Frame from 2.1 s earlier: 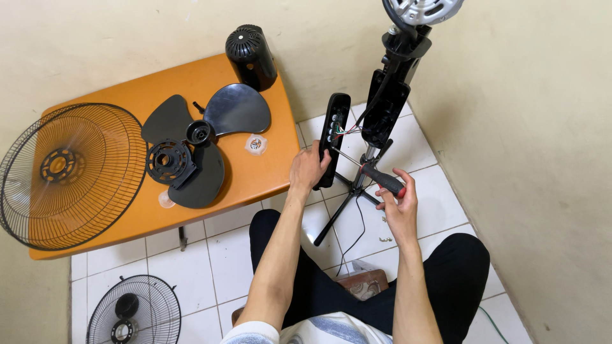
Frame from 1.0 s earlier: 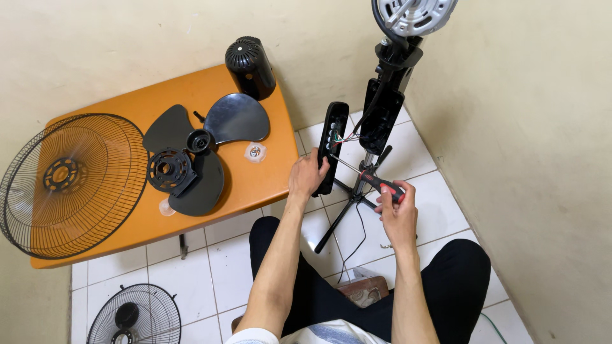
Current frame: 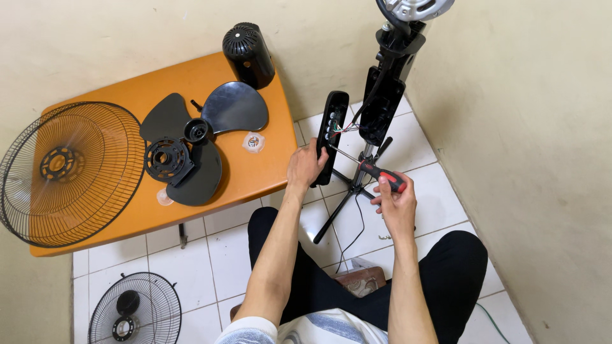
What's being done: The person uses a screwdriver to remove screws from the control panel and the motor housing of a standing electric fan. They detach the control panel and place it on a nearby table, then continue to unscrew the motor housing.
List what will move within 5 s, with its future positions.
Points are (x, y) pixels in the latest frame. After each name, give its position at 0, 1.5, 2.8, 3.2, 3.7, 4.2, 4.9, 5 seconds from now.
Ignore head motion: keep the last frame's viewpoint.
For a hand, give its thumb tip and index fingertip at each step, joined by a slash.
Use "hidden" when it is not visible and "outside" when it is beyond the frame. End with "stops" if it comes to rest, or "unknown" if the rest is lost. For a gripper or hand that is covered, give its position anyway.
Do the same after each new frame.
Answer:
right hand: (382, 181)/(393, 176) (388, 180)/(391, 173) (385, 180)/(399, 168) (388, 177)/(403, 166) (393, 180)/(397, 178) (392, 179)/(400, 172) stops

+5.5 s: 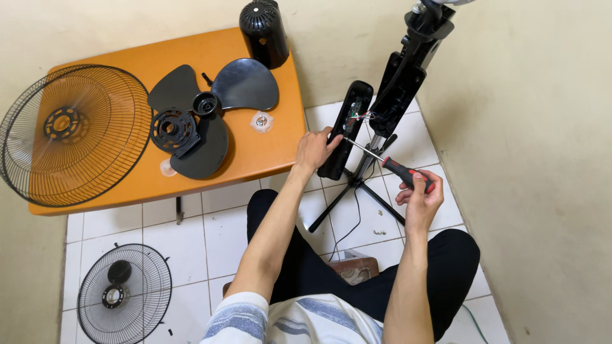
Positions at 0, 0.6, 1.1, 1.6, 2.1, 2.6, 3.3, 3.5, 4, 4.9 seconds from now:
red and black screwdriver: (388, 163) (399, 159) (365, 161) (296, 148) (280, 99) (287, 109) (366, 156) (385, 166) (389, 168) (379, 148)
black control panel cover: (346, 130) (354, 131) (354, 131) (354, 131) (354, 131) (354, 131) (354, 131) (347, 132) (348, 149) (349, 156)
push-button switch assembly with wires: (353, 118) (356, 117) (356, 117) (356, 117) (356, 117) (356, 117) (356, 117) (349, 118) (348, 131) (351, 137)
small metal screw: (345, 139) (353, 128) (319, 135) (257, 108) hidden hidden hidden hidden hidden hidden
left hand: (341, 137)/(331, 132) (334, 129)/(333, 118) (315, 133)/(319, 132) (254, 109)/(259, 106) (255, 117)/(255, 112) (258, 121)/(257, 120) (338, 133)/(329, 120) (347, 140)/(339, 130) (347, 155)/(345, 135) (342, 155)/(344, 152)
right hand: (418, 173)/(418, 172) (435, 173)/(428, 172) (400, 171)/(393, 170) (316, 166)/(310, 155) (284, 112)/(283, 113) (286, 124)/(290, 121) (359, 173)/(372, 162) (379, 185)/(389, 176) (378, 179)/(377, 177) (351, 155)/(361, 147)

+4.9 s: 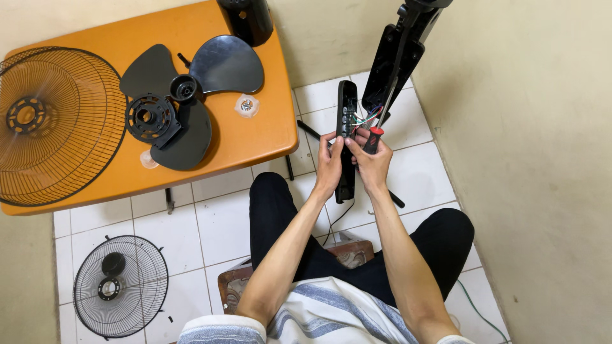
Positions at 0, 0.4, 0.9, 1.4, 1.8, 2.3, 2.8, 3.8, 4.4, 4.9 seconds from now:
red and black screwdriver: (377, 132) (376, 133) (378, 131) (381, 129) (379, 131) (384, 150) (350, 147) (314, 103) (316, 96) (344, 130)
black control panel cover: (346, 140) (345, 141) (347, 141) (342, 140) (340, 141) (330, 142) (321, 138) (290, 104) (283, 93) (282, 90)
push-button switch assembly with wires: (348, 120) (349, 122) (352, 121) (352, 124) (351, 128) (352, 107) stops
left hand: (339, 140)/(340, 136) (340, 141)/(343, 141) (344, 133)/(344, 130) (335, 132)/(342, 130) (337, 134)/(333, 125) (338, 135)/(316, 124) (314, 130)/(304, 117) (295, 130)/(277, 112) (289, 131)/(272, 112) (305, 134)/(296, 113)
right hand: (348, 140)/(358, 131) (350, 139)/(353, 132) (353, 139)/(356, 132) (358, 132)/(361, 130) (357, 135)/(360, 132) (369, 148)/(368, 148) (332, 157)/(337, 147) (301, 115)/(305, 111) (304, 102)/(307, 109) (335, 138)/(338, 135)

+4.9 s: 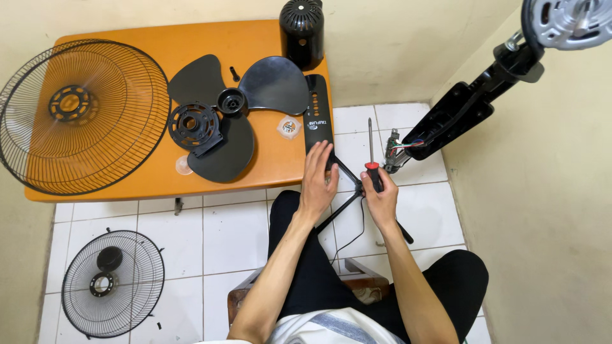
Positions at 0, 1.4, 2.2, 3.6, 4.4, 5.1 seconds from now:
red and black screwdriver: (372, 166) (422, 175) (416, 179) (424, 185) (454, 175) (493, 113)
push-button switch assembly with wires: (392, 148) (401, 174) (400, 177) (395, 178) (392, 160) (445, 176)
black fan stand with exposed motor: (449, 118) (449, 118) (449, 118) (449, 118) (449, 118) (455, 105)
left hand: (335, 166)/(329, 145) (383, 166)/(385, 153) (380, 162)/(390, 152) (372, 165)/(377, 152) (383, 148)/(372, 128) (478, 108)/(452, 66)
right hand: (363, 174)/(364, 170) (406, 180)/(406, 173) (393, 191)/(402, 177) (416, 192)/(415, 181) (447, 182)/(442, 172) (495, 118)/(473, 107)

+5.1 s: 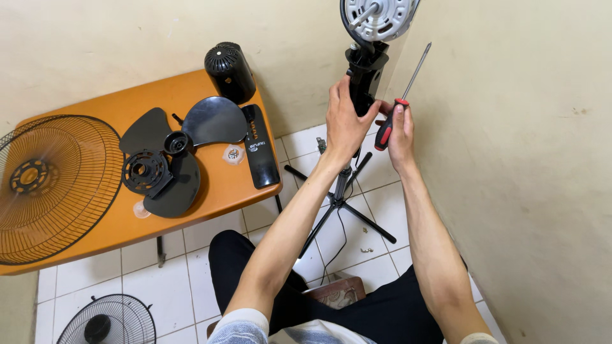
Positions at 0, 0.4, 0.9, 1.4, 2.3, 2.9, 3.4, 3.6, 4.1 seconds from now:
red and black screwdriver: (401, 103) (393, 101) (402, 106) (426, 123) (428, 116) (423, 112) (420, 111) stops
black fan stand with exposed motor: (361, 103) (361, 107) (360, 108) (363, 107) (360, 109) (355, 111) stops
left hand: (379, 102)/(347, 73) (376, 104)/(352, 75) (379, 103)/(349, 69) (362, 89)/(362, 57) (376, 90)/(370, 67) (371, 89)/(365, 63) (368, 89)/(347, 64) stops
right hand: (401, 107)/(386, 102) (393, 105)/(378, 105) (398, 114)/(394, 109) (426, 133)/(429, 120) (428, 122)/(426, 133) (426, 128)/(436, 107) (432, 116)/(418, 114) (422, 126)/(414, 116) (431, 121)/(424, 106)

